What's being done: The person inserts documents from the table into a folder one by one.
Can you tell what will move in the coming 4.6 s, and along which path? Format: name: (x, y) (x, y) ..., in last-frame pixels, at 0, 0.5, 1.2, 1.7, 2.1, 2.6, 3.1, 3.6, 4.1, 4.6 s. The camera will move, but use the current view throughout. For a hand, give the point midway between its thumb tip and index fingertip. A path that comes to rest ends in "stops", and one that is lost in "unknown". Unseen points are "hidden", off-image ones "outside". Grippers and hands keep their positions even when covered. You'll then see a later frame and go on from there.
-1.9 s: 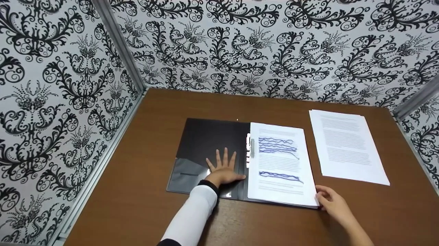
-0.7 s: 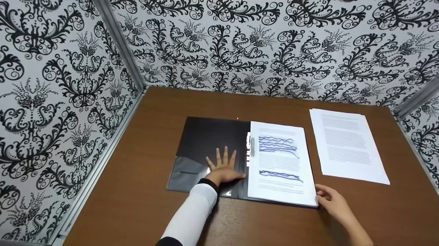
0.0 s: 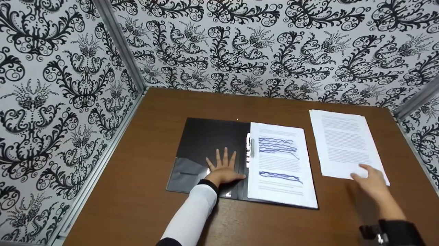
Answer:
right hand: (358, 171) (373, 174) (378, 180) (379, 179) (378, 179) (378, 178) stops

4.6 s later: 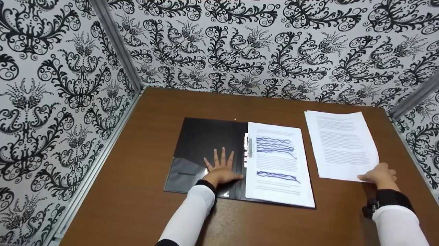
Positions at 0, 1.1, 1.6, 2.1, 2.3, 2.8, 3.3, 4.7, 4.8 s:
printed white sheet: (343, 145) (338, 145) (346, 139) (354, 133) (342, 134) (313, 142) (289, 155) (279, 163) (279, 163)

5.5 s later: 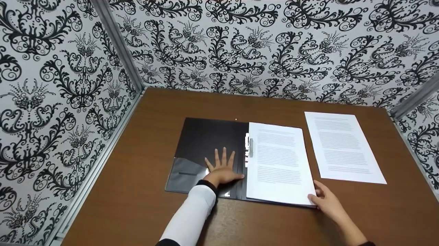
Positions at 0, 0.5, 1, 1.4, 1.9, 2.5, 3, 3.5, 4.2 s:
right hand: (314, 190) (316, 191) (321, 185) (342, 168) (368, 167) (369, 173) stops

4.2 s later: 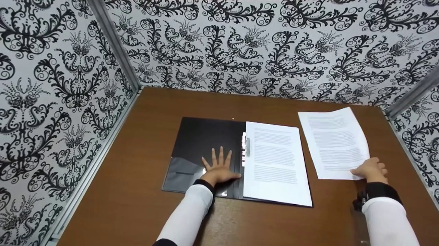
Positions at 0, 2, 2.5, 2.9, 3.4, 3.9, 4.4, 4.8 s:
printed white sheet: (335, 144) hidden (344, 136) (335, 136) (323, 135) (297, 150) (285, 159) (277, 161)

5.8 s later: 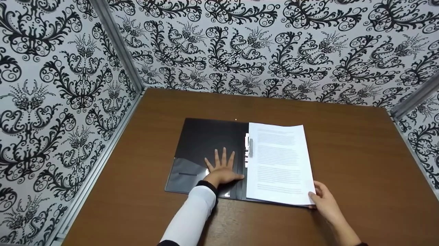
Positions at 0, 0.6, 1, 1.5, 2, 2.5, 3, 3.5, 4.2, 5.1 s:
right hand: (313, 189) (314, 191) (318, 182) (299, 156) (273, 160) (265, 165) stops

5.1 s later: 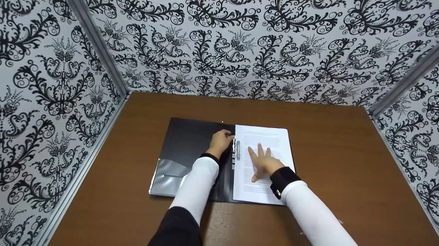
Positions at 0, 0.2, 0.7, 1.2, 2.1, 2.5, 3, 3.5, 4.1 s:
metal folder clip lever: (234, 143) (234, 144) (235, 143) (234, 143) (236, 148) (236, 154) (236, 156) stops
left hand: (234, 137) (235, 138) (237, 140) (237, 138) (239, 145) (239, 152) (239, 156) stops

